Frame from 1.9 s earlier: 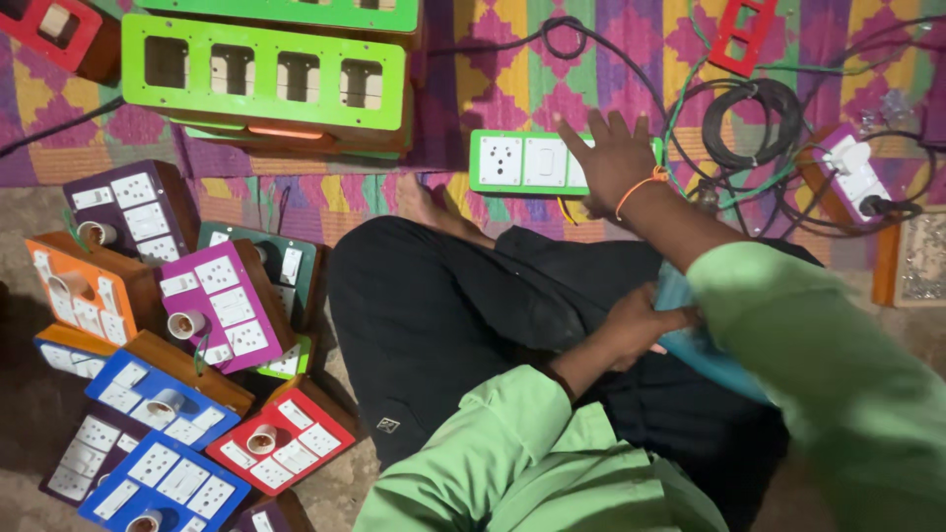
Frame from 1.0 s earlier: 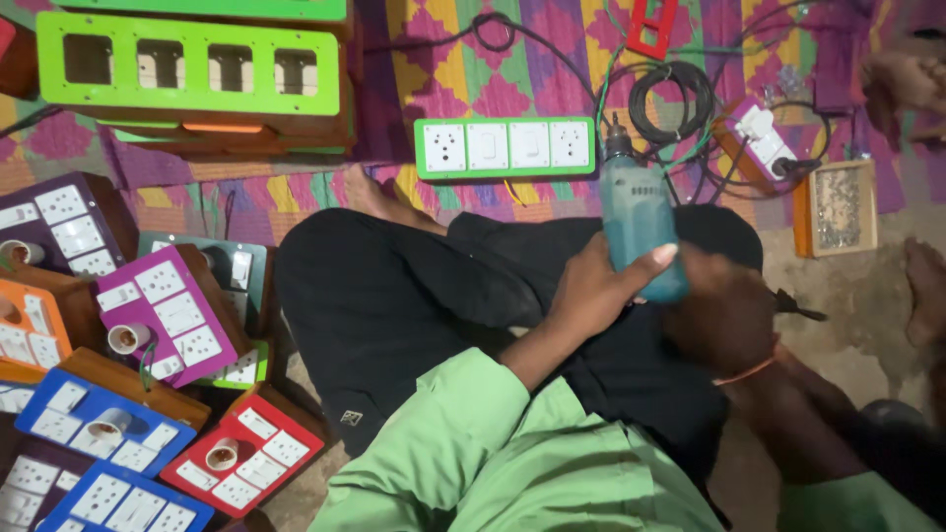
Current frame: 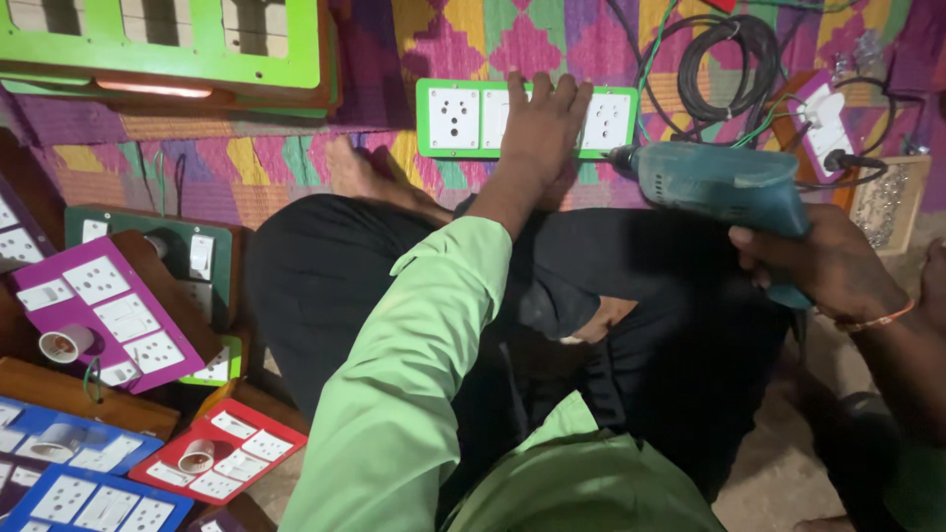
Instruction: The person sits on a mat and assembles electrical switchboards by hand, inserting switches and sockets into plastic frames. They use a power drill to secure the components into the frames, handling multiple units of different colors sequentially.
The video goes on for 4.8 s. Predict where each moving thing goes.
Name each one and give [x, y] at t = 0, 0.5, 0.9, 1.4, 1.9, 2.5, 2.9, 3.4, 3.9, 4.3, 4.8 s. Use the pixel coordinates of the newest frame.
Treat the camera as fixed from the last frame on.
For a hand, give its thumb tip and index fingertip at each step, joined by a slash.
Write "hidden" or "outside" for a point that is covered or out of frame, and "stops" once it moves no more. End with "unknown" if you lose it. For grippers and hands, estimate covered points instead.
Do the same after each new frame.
teal power drill: [720, 183] [717, 185] [722, 177] [715, 163] [728, 172] [743, 149] [734, 146] [734, 143] [732, 142] [722, 139] [734, 111]
green switchboard with white sockets and switches: [526, 120] [527, 120] [527, 121] [526, 122] [526, 121] [525, 146] stops
left hand: [567, 126]/[583, 78] [568, 121]/[583, 81] [564, 136]/[578, 79] [567, 127]/[578, 82] [563, 148]/[576, 85] [561, 179]/[594, 119] [568, 167]/[601, 122] [573, 162]/[602, 123] [577, 155]/[604, 123] [576, 153]/[599, 119] [571, 153]/[583, 117]
right hand: [736, 239]/[742, 243] [732, 241]/[740, 248] [728, 236]/[743, 233] [723, 222]/[751, 230] [736, 236]/[770, 243] [753, 202]/[764, 205] [742, 201]/[765, 202] [745, 195]/[763, 204] [744, 195]/[763, 210] [729, 197]/[756, 208] [750, 167]/[773, 185]

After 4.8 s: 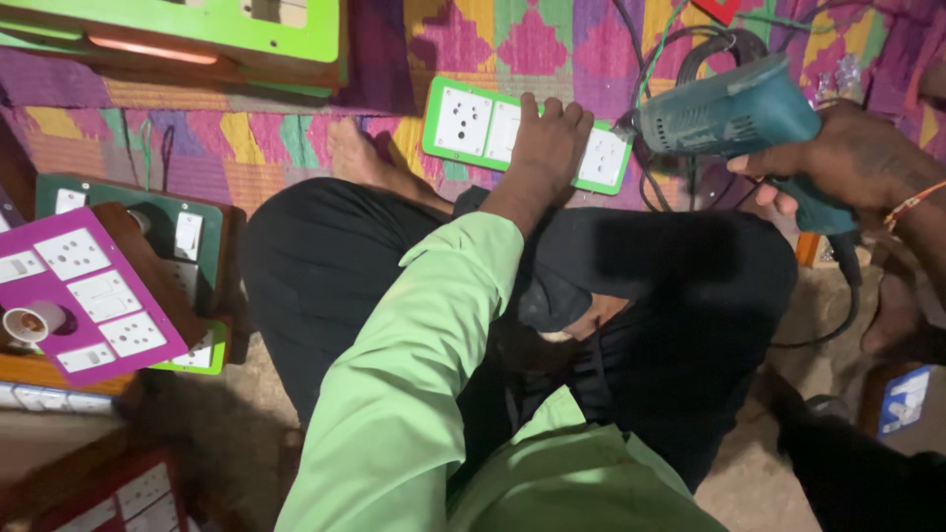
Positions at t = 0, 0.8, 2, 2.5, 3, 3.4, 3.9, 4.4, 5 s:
teal power drill: [732, 117] [734, 134] [620, 81] [605, 82] [603, 79] [603, 78] [603, 71] [600, 54] [585, 63]
green switchboard with white sockets and switches: [528, 136] [527, 137] [554, 140] stops
left hand: [570, 149]/[583, 115] [561, 170]/[584, 114] [486, 119]/[468, 78] stops
right hand: [744, 171]/[764, 190] [734, 182]/[759, 203] [634, 137]/[656, 147] [619, 136]/[646, 146] [618, 138]/[644, 145] [617, 137]/[646, 145] [612, 136]/[648, 141] [624, 110]/[647, 117] [599, 117]/[632, 136]

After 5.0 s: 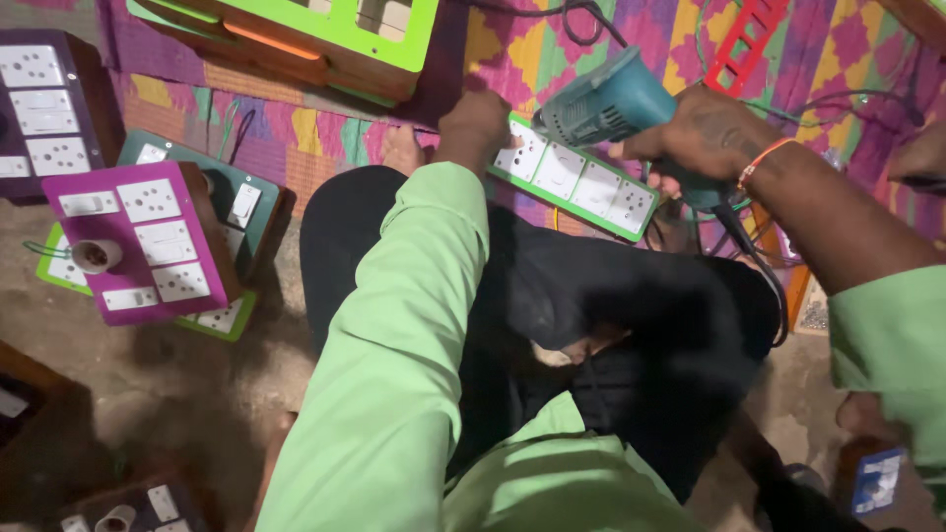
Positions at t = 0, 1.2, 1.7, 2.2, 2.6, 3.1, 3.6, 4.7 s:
teal power drill: [615, 106] [626, 199] [618, 194] [618, 191] [613, 186] [593, 172] [590, 158] [730, 335]
left hand: [515, 148]/[505, 118] [527, 156]/[513, 124] [525, 156]/[511, 127] [525, 156]/[510, 127] [524, 155]/[509, 126] [525, 150]/[505, 127] [523, 146]/[507, 129] [550, 199]/[596, 131]
right hand: [622, 151]/[647, 171] [636, 243]/[642, 252] [628, 239]/[638, 249] [629, 235]/[636, 241] [619, 228]/[633, 237] [596, 221]/[633, 235] [592, 205]/[643, 226] [703, 389]/[744, 370]

